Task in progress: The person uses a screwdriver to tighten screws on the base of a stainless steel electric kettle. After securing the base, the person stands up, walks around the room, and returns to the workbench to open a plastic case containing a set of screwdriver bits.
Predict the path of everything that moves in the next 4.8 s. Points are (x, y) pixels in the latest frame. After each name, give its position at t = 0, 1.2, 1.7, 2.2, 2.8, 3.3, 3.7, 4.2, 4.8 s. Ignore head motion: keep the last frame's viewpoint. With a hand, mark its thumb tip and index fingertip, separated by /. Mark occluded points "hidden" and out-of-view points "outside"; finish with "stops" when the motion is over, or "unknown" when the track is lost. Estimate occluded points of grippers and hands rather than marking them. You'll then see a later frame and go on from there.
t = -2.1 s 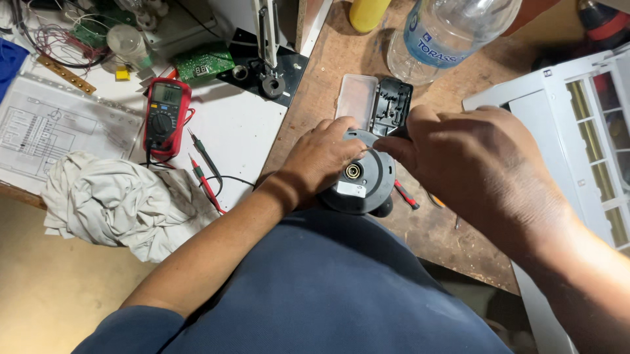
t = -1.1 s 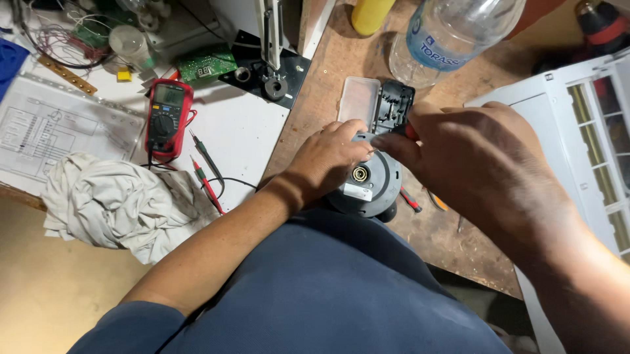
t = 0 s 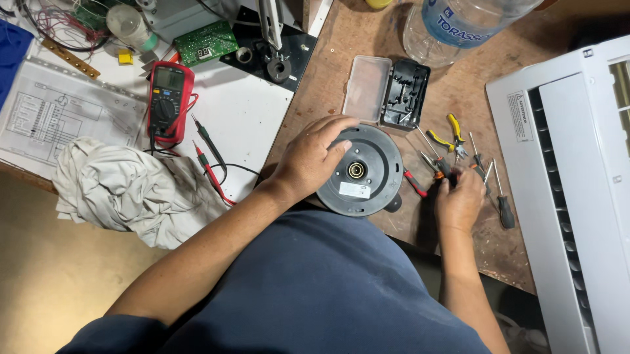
stainless steel electric kettle: (358, 170) (344, 157) (343, 163) (343, 163) (347, 163) (235, 149) (22, 195) outside outside
left hand: (348, 146)/(360, 125) (304, 143)/(317, 144) (308, 165)/(300, 151) (345, 172)/(322, 141) (265, 309)/(263, 298) (217, 331)/(226, 331) (30, 322)/(74, 298) outside outside
right hand: (445, 186)/(458, 178) (388, 198)/(400, 175) (380, 205)/(383, 182) (396, 178)/(385, 181) (410, 180)/(392, 179) (315, 193)/(300, 199) (50, 200)/(85, 230) outside outside

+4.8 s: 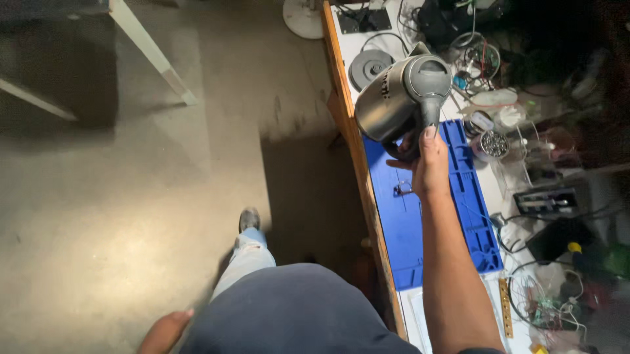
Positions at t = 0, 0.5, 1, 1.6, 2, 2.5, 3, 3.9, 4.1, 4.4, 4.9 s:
stainless steel electric kettle: (403, 98) (386, 46) (391, 46) (394, 55) (392, 50) (395, 56) (393, 52) (391, 57) (394, 103) (381, 226) outside
left hand: (204, 307)/(200, 312) (177, 170)/(177, 177) (195, 161)/(194, 171) (196, 141)/(196, 149) (183, 146)/(182, 155) (191, 145)/(189, 152) (195, 141)/(193, 148) unknown
right hand: (431, 131)/(413, 140) (394, 67)/(400, 77) (393, 75)/(403, 78) (430, 73)/(418, 84) (425, 75)/(417, 84) (428, 72)/(422, 83) (420, 81)/(413, 88) (370, 111)/(378, 119) (362, 145)/(369, 162) (320, 230)/(319, 249) (260, 343)/(258, 346)

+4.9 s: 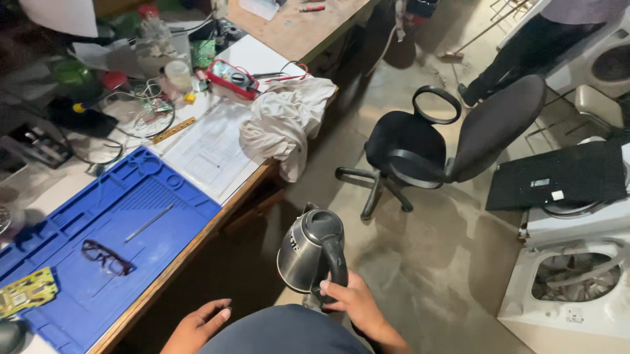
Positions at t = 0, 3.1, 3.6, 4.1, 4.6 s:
stainless steel electric kettle: (310, 250) (343, 19) (301, 5) (278, 13) (279, 15)
left hand: (229, 314)/(233, 307) (346, 40)/(340, 46) (317, 18)/(312, 26) (299, 27)/(296, 37) (327, 27)/(319, 29)

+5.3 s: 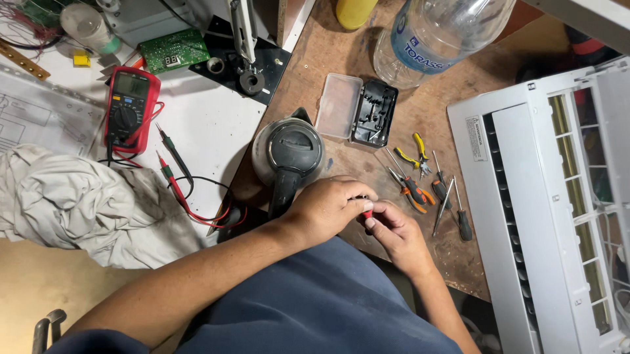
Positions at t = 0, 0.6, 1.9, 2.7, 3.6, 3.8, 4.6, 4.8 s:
red and black precision screwdriver: (367, 213) (387, 194) (409, 190) (422, 185) (406, 175) stops
left hand: (371, 207)/(378, 202) (382, 207)/(384, 202) (369, 183)/(378, 183) (359, 187)/(370, 182) (363, 207)/(361, 200) (363, 211)/(361, 204) (369, 214)/(367, 209) (378, 202)/(374, 200)
right hand: (367, 224)/(362, 216) (370, 215)/(366, 207) (378, 223)/(369, 215) (386, 221)/(372, 214) (385, 203)/(391, 201) (419, 192)/(424, 194) (440, 181)/(446, 184) (392, 200)/(393, 202)

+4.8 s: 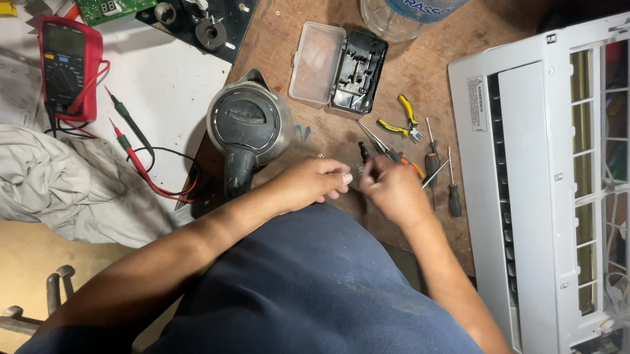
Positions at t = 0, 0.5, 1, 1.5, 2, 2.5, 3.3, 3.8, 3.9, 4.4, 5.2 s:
red and black precision screwdriver: (365, 155) (367, 164) (357, 187) (356, 191) (350, 185) (344, 193) (378, 196) (361, 136) (354, 109) (330, 73) (330, 73)
small metal screwdriver bit: (357, 170) (336, 162) (347, 163) (347, 162) (350, 168) hidden hidden hidden hidden hidden hidden
left hand: (350, 183)/(349, 179) (339, 167)/(341, 164) (346, 163)/(350, 159) (351, 174)/(354, 167) (355, 185)/(358, 170) (352, 173)/(355, 166) (387, 150)/(387, 148) (335, 167)/(343, 182) (321, 188)/(327, 205) (253, 194)/(256, 210) (220, 130)/(234, 142)
right hand: (371, 178)/(372, 179) (367, 182)/(378, 174) (362, 197)/(363, 188) (358, 195)/(354, 186) (354, 192)/(347, 182) (352, 199)/(352, 188) (374, 164)/(364, 167) (357, 119)/(360, 104) (353, 101)/(361, 80) (353, 78)/(362, 66) (356, 80)/(363, 66)

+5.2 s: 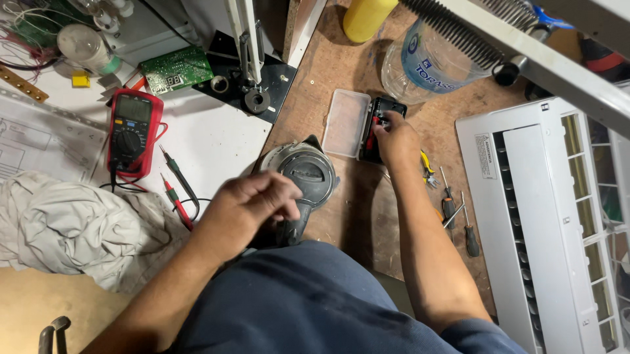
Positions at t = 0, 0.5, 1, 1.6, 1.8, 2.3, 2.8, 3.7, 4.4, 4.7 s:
red and black precision screwdriver: (371, 136) (378, 125) hidden hidden hidden hidden hidden hidden hidden hidden
black plastic bit case with clear lid: (382, 128) (380, 128) (383, 134) (387, 131) (396, 127) (387, 123) (399, 171) (394, 223) (410, 234) (415, 244)
left hand: (290, 189)/(300, 198) (302, 116)/(319, 106) (300, 165)/(321, 158) (366, 169)/(380, 160) (398, 169)/(390, 168) (412, 150)/(389, 110) (425, 184)/(400, 140) (386, 217)/(402, 206) (384, 199)/(414, 222) (393, 220)/(415, 227)
right hand: (378, 133)/(383, 121) (323, 123)/(330, 124) (393, 139)/(402, 145) (399, 138)/(410, 138) (408, 170)/(393, 167) (416, 209)/(407, 207) (420, 201)/(410, 201) (420, 240)/(422, 242) (443, 262)/(427, 251) (435, 240)/(402, 217)

